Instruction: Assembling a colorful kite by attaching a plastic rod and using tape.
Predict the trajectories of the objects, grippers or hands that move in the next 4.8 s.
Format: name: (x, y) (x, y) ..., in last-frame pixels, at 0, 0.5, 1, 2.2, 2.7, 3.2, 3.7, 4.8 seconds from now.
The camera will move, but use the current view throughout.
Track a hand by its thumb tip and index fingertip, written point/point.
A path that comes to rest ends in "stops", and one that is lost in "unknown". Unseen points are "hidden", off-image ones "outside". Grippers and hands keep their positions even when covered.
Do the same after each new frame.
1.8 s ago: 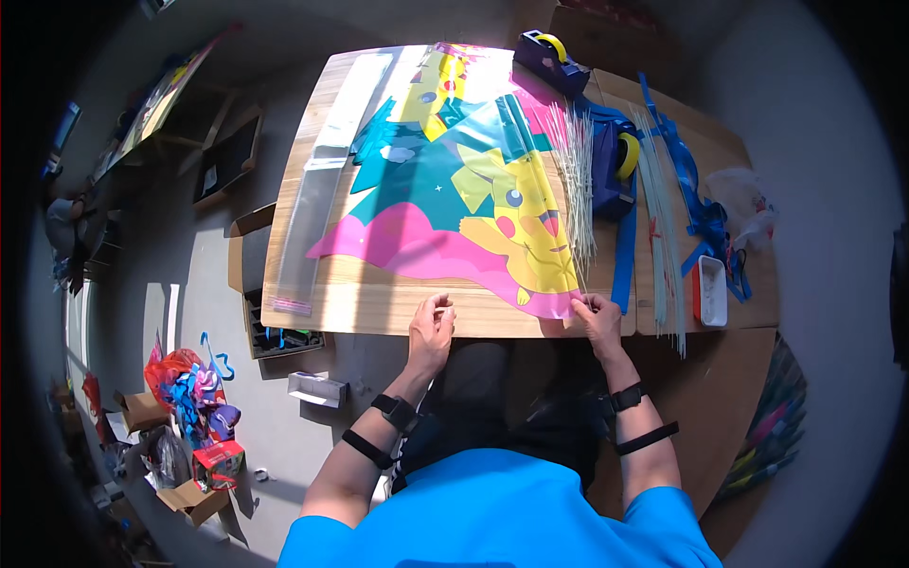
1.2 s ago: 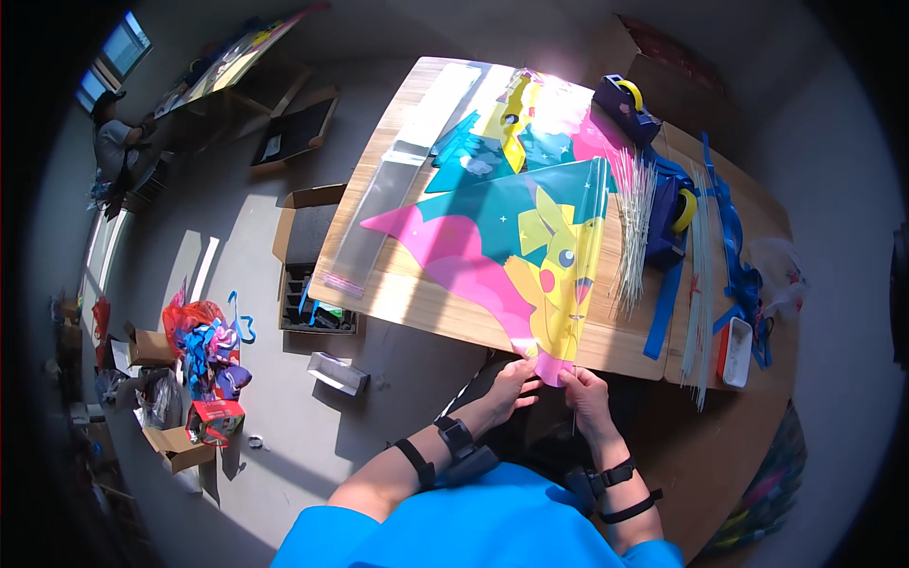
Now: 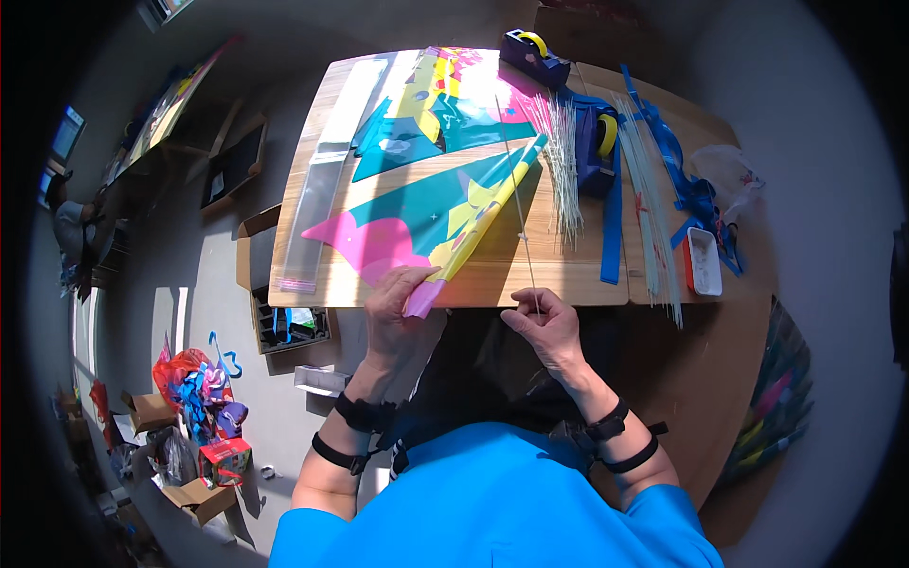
colorful Pikachu kite sheet: (433, 220) (381, 188) (428, 193) (457, 212) stops
thin white plastic rod: (521, 231) hidden hidden hidden hidden (414, 244) (396, 261) (396, 263)
bundle of white plastic rods: (562, 168) (562, 168) (562, 168) (562, 168) (562, 168) (562, 151) (554, 152) (555, 146)
left hand: (431, 289)/(433, 268) (323, 69)/(336, 60) (420, 280)/(425, 238) (428, 317)/(427, 280) (436, 314)/(430, 276) (435, 243)/(454, 255) (412, 258)/(433, 267) (410, 257)/(431, 267)
right hand: (504, 316)/(512, 301) (502, 242)/(504, 232) (536, 213)/(542, 214) (583, 185)/(609, 186) (586, 207)/(591, 210) (555, 203)/(569, 212) (558, 213)/(563, 211) (577, 201)/(573, 205)

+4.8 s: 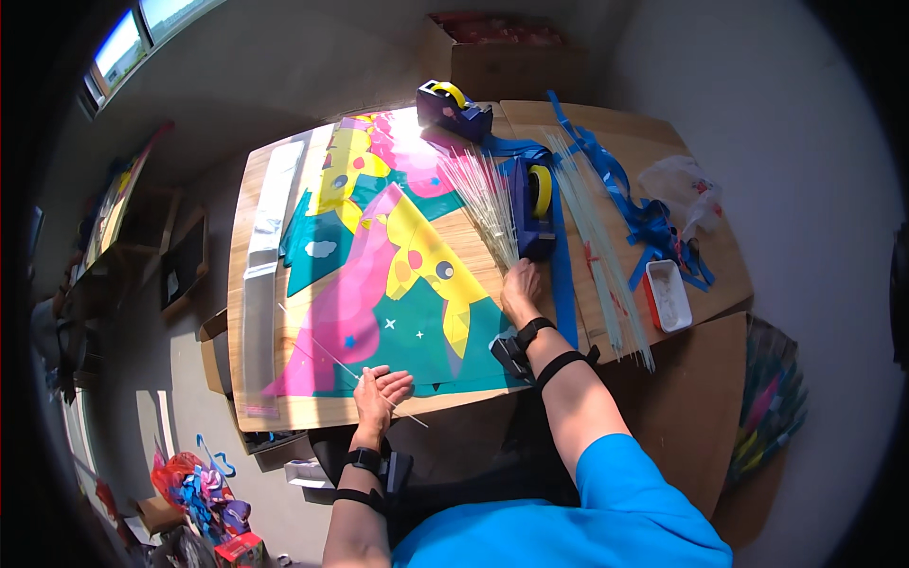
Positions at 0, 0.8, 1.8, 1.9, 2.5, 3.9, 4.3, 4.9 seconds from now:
thin white plastic rod: (349, 372) (348, 369) (335, 371) (334, 372) (332, 370) (335, 373) (340, 372) (383, 366)
bundle of white plastic rods: (489, 206) (482, 213) (608, 230) (609, 231) (617, 223) (617, 239) (619, 254) (619, 270)
left hand: (362, 365)/(386, 367) (361, 365)/(384, 366) (347, 366)/(365, 366) (347, 366)/(365, 366) (346, 365)/(363, 367) (347, 367)/(365, 369) (353, 365)/(371, 367) (438, 397)/(447, 388)
right hand: (522, 264)/(518, 267) (493, 279)/(508, 276) (631, 302)/(640, 299) (633, 301)/(642, 298) (630, 291)/(633, 294) (628, 298)/(635, 300) (628, 309)/(649, 300) (415, 412)/(416, 399)

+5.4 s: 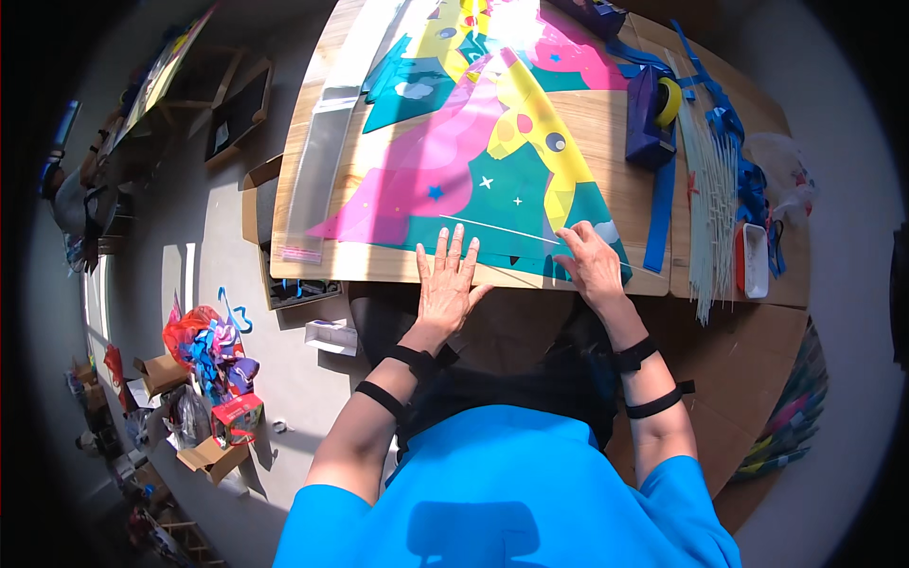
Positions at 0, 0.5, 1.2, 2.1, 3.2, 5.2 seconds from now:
thin white plastic rod: (537, 237) (597, 207) (466, 238) (474, 252) (481, 247) (490, 246)
left hand: (487, 283)/(475, 240) (467, 293)/(454, 247) (457, 281)/(455, 265) (478, 253)/(478, 237) (482, 261)/(475, 225) (484, 253)/(491, 237)
right hand: (564, 256)/(564, 235) (617, 251)/(629, 233) (506, 248)/(496, 227) (496, 245)/(496, 241) (522, 246)/(522, 240) unknown

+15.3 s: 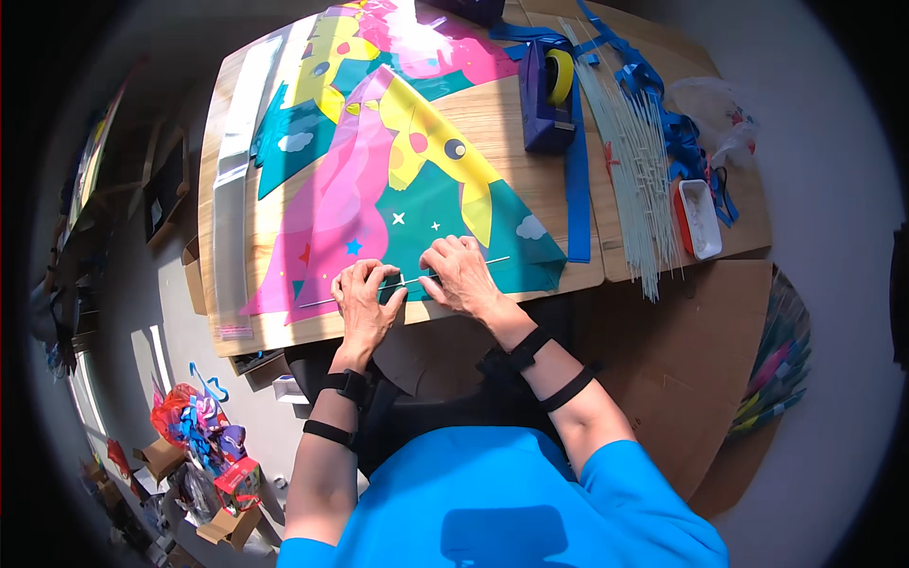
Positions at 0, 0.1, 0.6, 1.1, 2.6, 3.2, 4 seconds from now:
strip of clear tape: hidden hidden hidden hidden hidden (551, 112) (565, 135)
left hand: (401, 293)/(393, 274) (397, 297)/(388, 274) (388, 344)/(386, 321) (427, 362)/(433, 348) (546, 350)/(545, 345) stops
right hand: (424, 282)/(428, 267) (427, 278)/(432, 263) (652, 229)/(654, 229) (656, 214)/(652, 218) (547, 316)/(544, 313) (562, 118)/(564, 122) (562, 162)/(560, 170)

